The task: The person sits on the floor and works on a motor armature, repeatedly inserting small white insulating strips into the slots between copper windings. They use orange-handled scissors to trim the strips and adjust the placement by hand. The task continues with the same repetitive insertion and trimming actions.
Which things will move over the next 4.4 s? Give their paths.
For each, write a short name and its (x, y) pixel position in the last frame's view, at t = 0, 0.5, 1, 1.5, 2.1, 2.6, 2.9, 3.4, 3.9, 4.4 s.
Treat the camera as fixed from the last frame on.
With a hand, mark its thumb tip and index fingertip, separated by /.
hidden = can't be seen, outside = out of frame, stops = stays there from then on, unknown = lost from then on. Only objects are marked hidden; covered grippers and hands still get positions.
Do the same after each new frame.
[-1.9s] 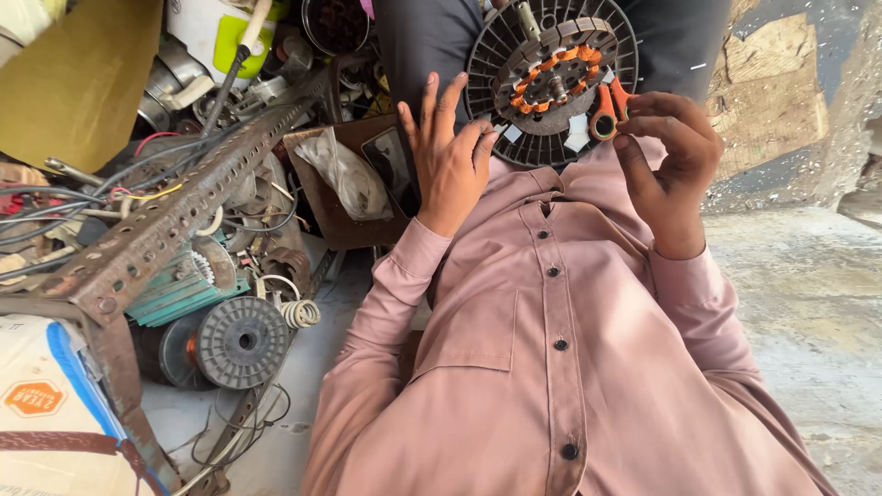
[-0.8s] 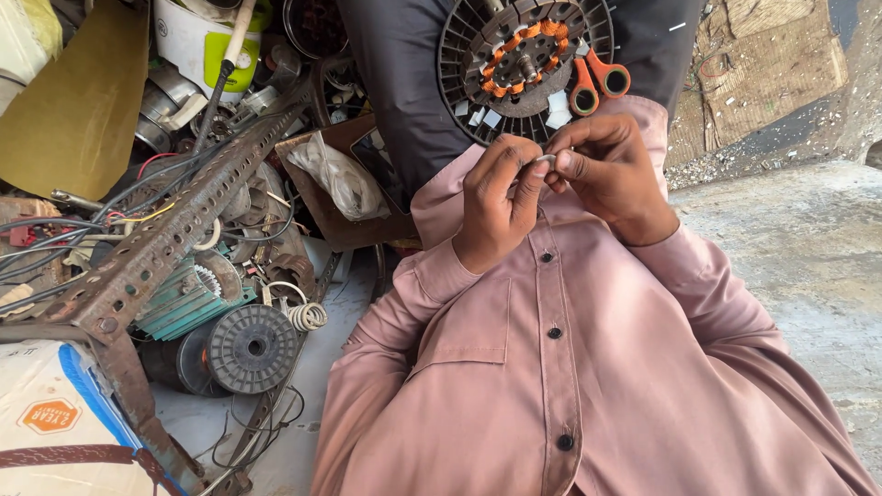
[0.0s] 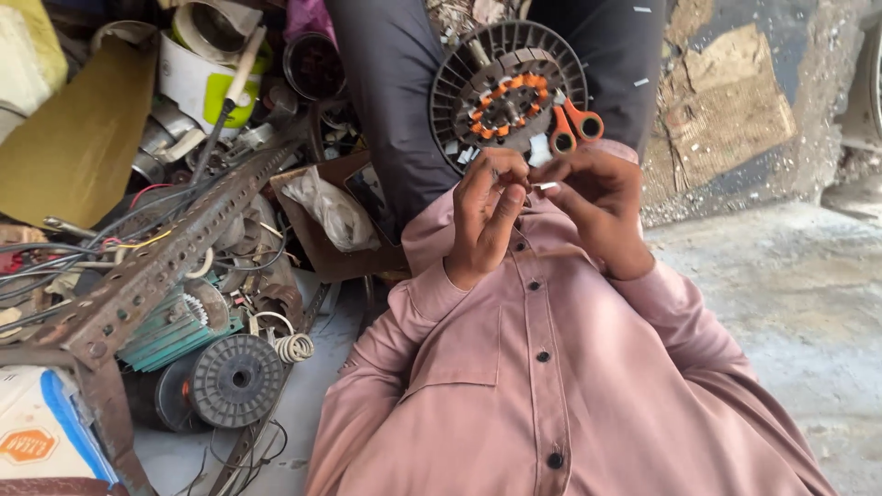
motor armature with copper windings: (506, 101) (506, 101) (506, 101) (491, 89) (495, 95) (493, 94) (491, 96) (488, 93) (473, 76) (476, 79)
small white insulating strip: (546, 186) (535, 186) (541, 180) (537, 116) hidden hidden hidden hidden hidden hidden
left hand: (517, 185)/(522, 178) (529, 178)/(528, 184) (534, 178)/(533, 182) (485, 102)/(464, 67) (485, 128)/(485, 111) (497, 135)/(481, 108) (500, 132)/(488, 107) (486, 130)/(494, 107) (476, 81)/(435, 6) (468, 87)/(451, 12)
right hand: (547, 188)/(551, 180) (547, 185)/(542, 178) (546, 177)/(546, 174) (538, 116)/(543, 112) (507, 98)/(500, 87) (494, 84)/(488, 73) (488, 78)/(481, 69) (487, 82)/(478, 68) (489, 77)/(473, 62) (501, 83)/(479, 71)

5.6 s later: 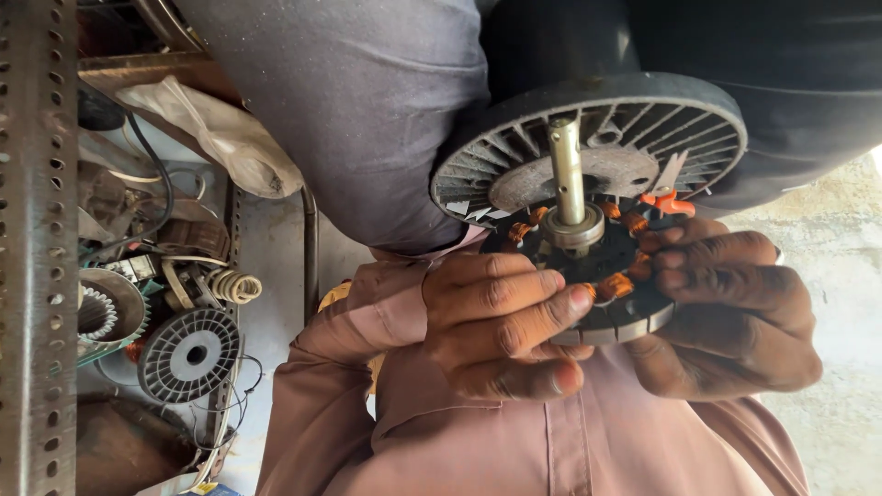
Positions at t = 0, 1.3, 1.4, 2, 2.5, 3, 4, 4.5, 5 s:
motor armature with copper windings: (586, 270) (622, 234) stops
small white insulating strip: hidden hidden hidden (568, 333) (603, 311) (603, 372) (628, 438) (617, 415) (627, 415)
left hand: (572, 333)/(568, 387) (514, 258)/(503, 240) (511, 236)/(499, 227) (567, 356)/(553, 343) (572, 354)/(563, 349) (615, 422)/(596, 399) outside/(605, 445) (616, 425)/(614, 411) (627, 457)/(623, 450)
right hand: (615, 335)/(658, 316) (560, 294)/(569, 293) (540, 298)/(544, 293) (575, 320)/(581, 313) (618, 315)/(620, 309) (625, 347)/(612, 331) (618, 412)/(630, 405) (630, 418)/(632, 405) (628, 393)/(627, 372)

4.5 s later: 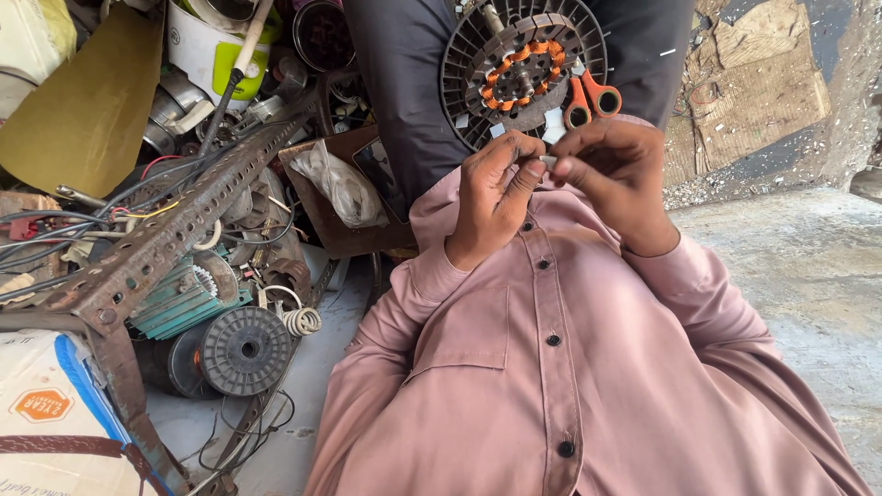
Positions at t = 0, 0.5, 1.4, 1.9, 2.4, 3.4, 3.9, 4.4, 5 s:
motor armature with copper windings: (521, 70) (521, 70) (523, 80) (515, 98) (527, 93) (521, 87) (517, 88) stops
small white insulating strip: (547, 161) (556, 164) (557, 107) hidden hidden hidden hidden hidden hidden
left hand: (543, 158)/(542, 154) (549, 162)/(546, 162) (507, 86)/(494, 55) (493, 84)/(493, 59) (504, 91)/(498, 70) (507, 88)/(500, 53) (494, 82)/(489, 58) (496, 84)/(492, 50) (506, 85)/(493, 67)
right hand: (559, 164)/(558, 158) (564, 171)/(563, 164) (560, 98)/(571, 95) (529, 72)/(517, 72) (522, 63)/(516, 54) (521, 61)/(504, 49) (534, 74)/(511, 63) (529, 71)/(506, 60) (530, 66)/(505, 61)

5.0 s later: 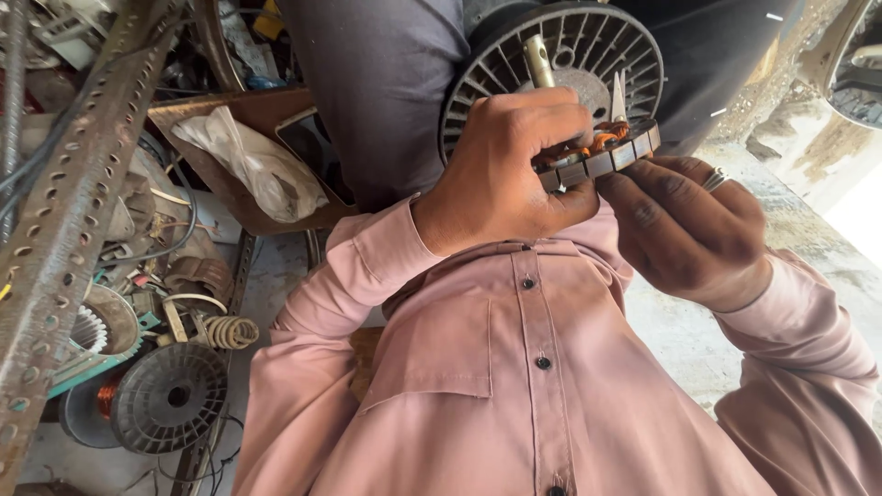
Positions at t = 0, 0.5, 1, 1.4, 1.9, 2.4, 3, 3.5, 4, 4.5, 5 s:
motor armature with copper windings: (586, 152) (586, 155) (580, 196) (574, 185) (582, 162) (599, 143) stops
small white insulating strip: hidden hidden hidden hidden hidden hidden (546, 202) (604, 279) (638, 323) (641, 345) (631, 321)
left hand: (587, 176)/(576, 148) (566, 190)/(576, 142) (570, 220)/(567, 171) (567, 206)/(568, 178) (576, 219)/(580, 171) (488, 202)/(481, 189) (515, 229)/(506, 216) (612, 299)/(599, 286) (651, 352)/(641, 335) (629, 357)/(622, 335) (639, 329)/(625, 322)
right hand: (636, 175)/(607, 164) (621, 180)/(609, 169) (618, 244)/(652, 223) (593, 228)/(639, 221) (532, 191)/(569, 196) (626, 203)/(634, 197) (546, 227)/(546, 224) (625, 265)/(614, 257) (639, 312)/(631, 301) (632, 334)/(637, 323) (638, 316)/(631, 297)

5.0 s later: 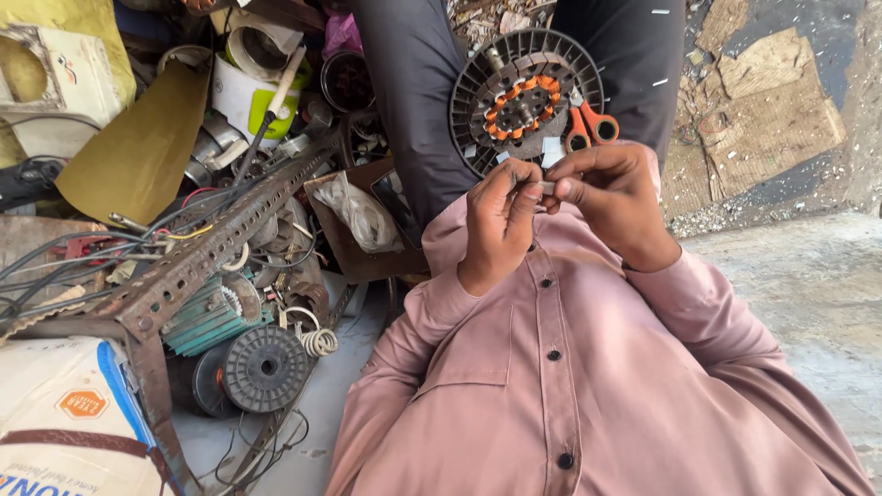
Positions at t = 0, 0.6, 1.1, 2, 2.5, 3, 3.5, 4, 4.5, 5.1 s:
motor armature with copper windings: (522, 103) (522, 103) (514, 109) (518, 126) (520, 125) (524, 121) (513, 119) (518, 118) (519, 110) (515, 131)
small white insulating strip: (547, 187) (553, 186) (548, 138) hidden hidden (509, 95) (497, 94) (498, 98) hidden hidden
left hand: (540, 178)/(537, 183) (548, 185)/(544, 186) (502, 108)/(483, 72) (494, 114)/(498, 104) (488, 115)/(499, 93) (496, 121)/(503, 101) (492, 105)/(489, 72) (497, 102)/(485, 84) (494, 94)/(482, 82) (490, 110)/(479, 94)
right hand: (556, 188)/(551, 179) (565, 188)/(558, 186) (552, 134)/(558, 127) (544, 93)/(526, 88) (539, 105)/(523, 99) (527, 99)/(517, 88) (508, 89)/(501, 75) (509, 97)/(505, 77) (516, 92)/(497, 75) (507, 106)/(529, 96)

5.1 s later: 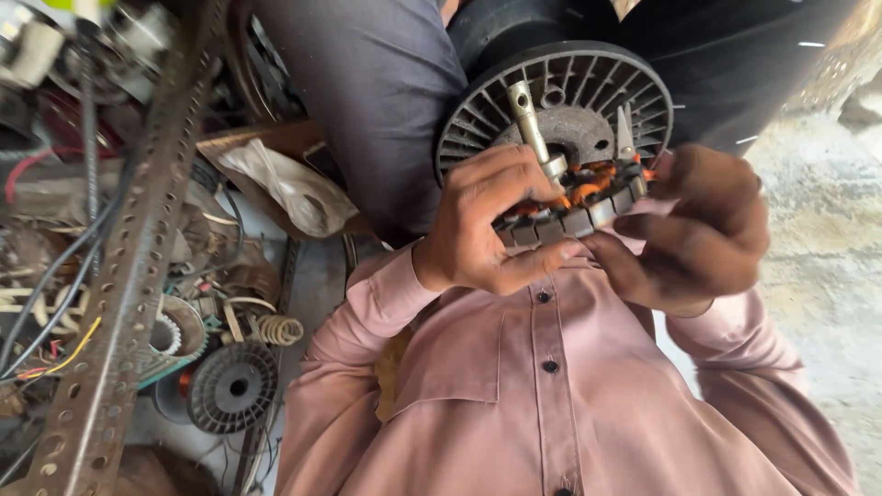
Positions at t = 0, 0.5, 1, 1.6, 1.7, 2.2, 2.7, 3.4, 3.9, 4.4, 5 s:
motor armature with copper windings: (572, 204) (565, 204) (567, 195) (579, 198) (579, 192) (590, 216) (595, 242) stops
small white insulating strip: hidden hidden hidden hidden hidden hidden hidden hidden hidden (590, 323) (617, 372)
left hand: (571, 252)/(548, 201) (562, 233)/(553, 194) (579, 235)/(555, 188) (579, 233)/(581, 191) (580, 219)/(578, 187) (582, 247)/(563, 211) (587, 253)/(573, 239) (472, 294)/(457, 276) (511, 289)/(501, 281) (594, 348)/(583, 335) (621, 389)/(617, 378)
right hand: (589, 224)/(628, 221) (600, 250)/(632, 239) (591, 225)/(596, 195) (596, 212)/(602, 217) (598, 213)/(598, 212) (635, 240)/(674, 200) (618, 245)/(629, 220) (539, 254)/(537, 240) (543, 260)/(541, 251) (602, 308)/(597, 298) (632, 369)/(619, 351)

